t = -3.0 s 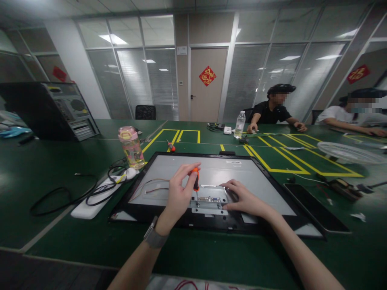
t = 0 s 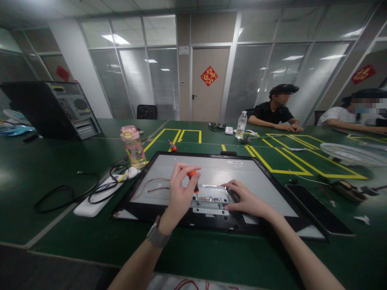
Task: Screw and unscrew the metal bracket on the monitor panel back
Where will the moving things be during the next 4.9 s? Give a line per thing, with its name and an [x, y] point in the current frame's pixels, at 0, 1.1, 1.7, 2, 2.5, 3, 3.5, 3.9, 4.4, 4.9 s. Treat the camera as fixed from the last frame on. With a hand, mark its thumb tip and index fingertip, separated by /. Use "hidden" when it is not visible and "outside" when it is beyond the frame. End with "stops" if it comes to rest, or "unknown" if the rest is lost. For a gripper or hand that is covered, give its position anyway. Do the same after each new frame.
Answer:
left hand: [196, 172]/[200, 168] [192, 171]/[200, 165] [193, 171]/[198, 164] [190, 171]/[196, 161] [196, 173]/[201, 165] [194, 172]/[200, 164] [192, 173]/[198, 162] [192, 172]/[199, 165] [196, 175]/[203, 167] [198, 176]/[203, 164]

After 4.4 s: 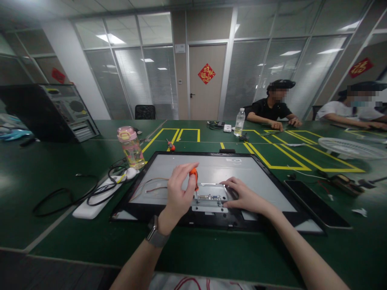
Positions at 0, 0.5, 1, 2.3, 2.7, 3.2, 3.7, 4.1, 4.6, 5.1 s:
orange and black screwdriver: [195, 183] [194, 181] [194, 181] [197, 183] [196, 182] [195, 180] [203, 181] [205, 183] [215, 186] [224, 183]
left hand: [193, 174]/[200, 166] [195, 175]/[201, 163] [195, 175]/[200, 164] [199, 178]/[203, 168] [197, 177]/[202, 167] [197, 174]/[199, 164] [200, 174]/[195, 165] [204, 177]/[201, 167] [213, 183]/[219, 174] [225, 173]/[237, 170]

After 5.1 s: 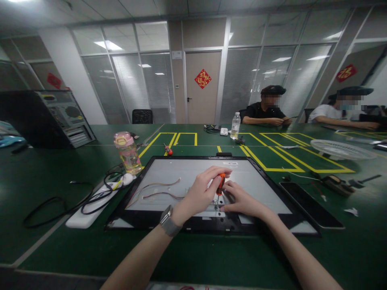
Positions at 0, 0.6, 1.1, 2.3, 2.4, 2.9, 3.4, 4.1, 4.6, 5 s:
orange and black screwdriver: [220, 188] [213, 186] stops
left hand: [221, 177]/[232, 174] [213, 176]/[220, 171] [209, 175]/[216, 167] [211, 176]/[218, 170] [209, 175]/[217, 168] [211, 177]/[218, 171] [216, 180]/[218, 174] [210, 177]/[219, 171] [212, 179]/[219, 176] [213, 179]/[219, 174]

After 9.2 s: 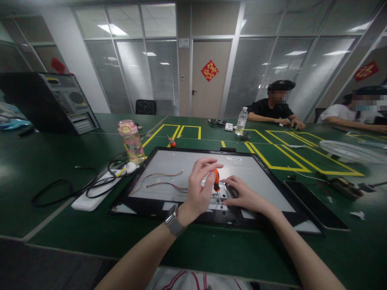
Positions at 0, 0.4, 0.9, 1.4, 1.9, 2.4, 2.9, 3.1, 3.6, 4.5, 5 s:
left hand: [214, 171]/[224, 168] [215, 172]/[225, 163] [219, 174]/[228, 166] [216, 171]/[226, 165] [213, 170]/[225, 168] [211, 170]/[221, 168] [209, 166]/[217, 161] [220, 172]/[223, 172] [218, 171]/[223, 168] [216, 169]/[223, 162] [213, 168]/[223, 161]

